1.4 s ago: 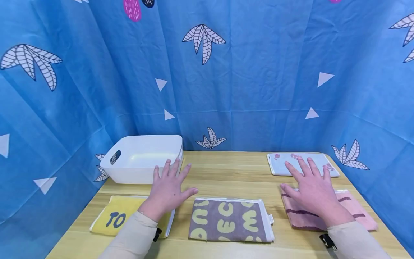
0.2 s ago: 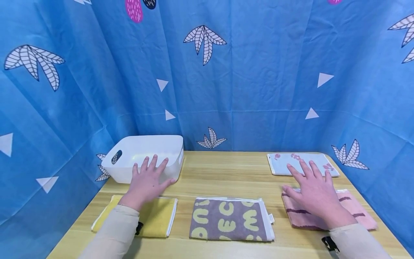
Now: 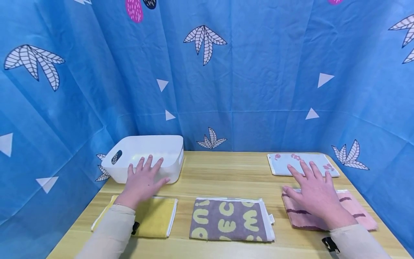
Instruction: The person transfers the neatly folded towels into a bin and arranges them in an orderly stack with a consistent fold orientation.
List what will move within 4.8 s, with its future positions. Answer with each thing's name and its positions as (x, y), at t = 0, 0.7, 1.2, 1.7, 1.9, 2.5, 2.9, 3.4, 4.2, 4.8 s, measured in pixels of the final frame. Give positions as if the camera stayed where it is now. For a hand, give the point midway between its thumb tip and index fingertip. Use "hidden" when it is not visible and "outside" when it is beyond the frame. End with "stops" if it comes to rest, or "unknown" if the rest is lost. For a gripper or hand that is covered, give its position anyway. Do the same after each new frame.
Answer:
white plastic bin: (144, 157) (144, 157) (144, 157) (144, 158) (145, 159) (153, 160) (159, 160) (173, 161) (196, 161) (211, 161)
left hand: (162, 169) (148, 167) (148, 169) (147, 170) (149, 170) (159, 173) (165, 174) (180, 176) (204, 175) (221, 175)

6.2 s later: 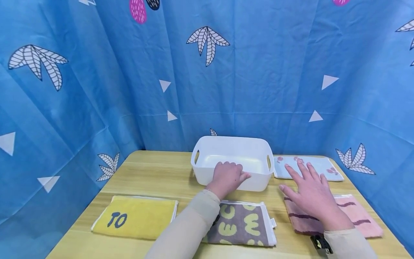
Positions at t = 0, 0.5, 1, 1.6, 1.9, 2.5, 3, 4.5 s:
left hand: (242, 177) (242, 177) (224, 168) (194, 191) (192, 206) (194, 221) (193, 224) (194, 225)

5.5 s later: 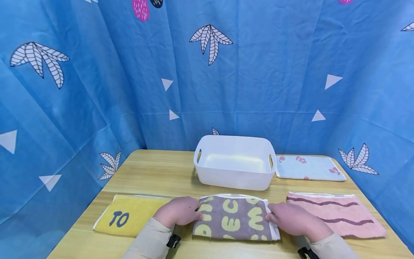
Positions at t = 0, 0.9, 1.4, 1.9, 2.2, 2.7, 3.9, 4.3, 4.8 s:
purple towel with yellow letters: (235, 217) (234, 204) (234, 197) (234, 189) (235, 186) (234, 173) (234, 152) stops
left hand: (197, 218) (196, 204) (195, 196) (195, 187) (195, 185) (196, 173) (199, 150) (201, 148) (202, 149)
right hand: (267, 220) (264, 207) (264, 201) (263, 191) (264, 186) (266, 176) (262, 154) stops

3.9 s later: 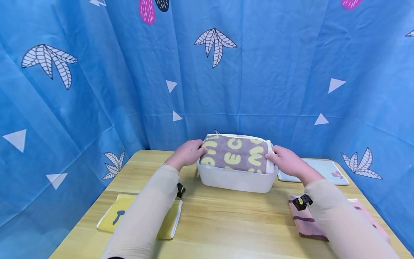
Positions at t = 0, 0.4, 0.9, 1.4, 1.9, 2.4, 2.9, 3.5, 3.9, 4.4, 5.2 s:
purple towel with yellow letters: (237, 154) (237, 152) (237, 151) (236, 152) (233, 166) stops
left hand: (202, 151) (204, 149) (205, 150) (206, 152) (205, 153) (205, 154) (205, 153) (205, 153) (204, 153) (204, 153) (196, 167)
right hand: (264, 156) (262, 153) (263, 153) (264, 153) (265, 154) (263, 153) (266, 151) (274, 157) stops

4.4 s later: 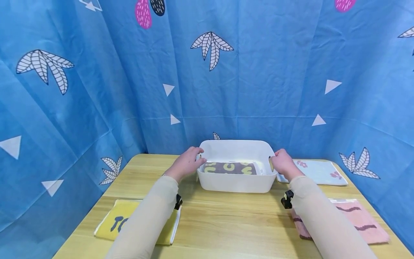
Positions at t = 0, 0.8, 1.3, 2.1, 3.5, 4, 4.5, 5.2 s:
yellow towel with TO lettering: (131, 218) (131, 218) (131, 218) (138, 223) (156, 221) (172, 219) (184, 218) (206, 218)
left hand: (202, 156) (194, 170) (183, 188) (164, 211) (178, 216) (193, 216) (207, 216) (229, 215)

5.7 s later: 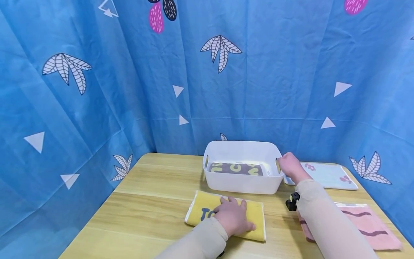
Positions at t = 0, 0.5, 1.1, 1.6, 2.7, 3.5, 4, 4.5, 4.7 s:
yellow towel with TO lettering: (226, 216) (239, 216) stops
left hand: (249, 215) (262, 214) (262, 213) (259, 212) (218, 197) (204, 204) (206, 212) stops
right hand: (279, 161) (280, 161) (279, 160) (278, 159) (284, 181) (274, 200) (272, 209) (272, 218) (272, 219)

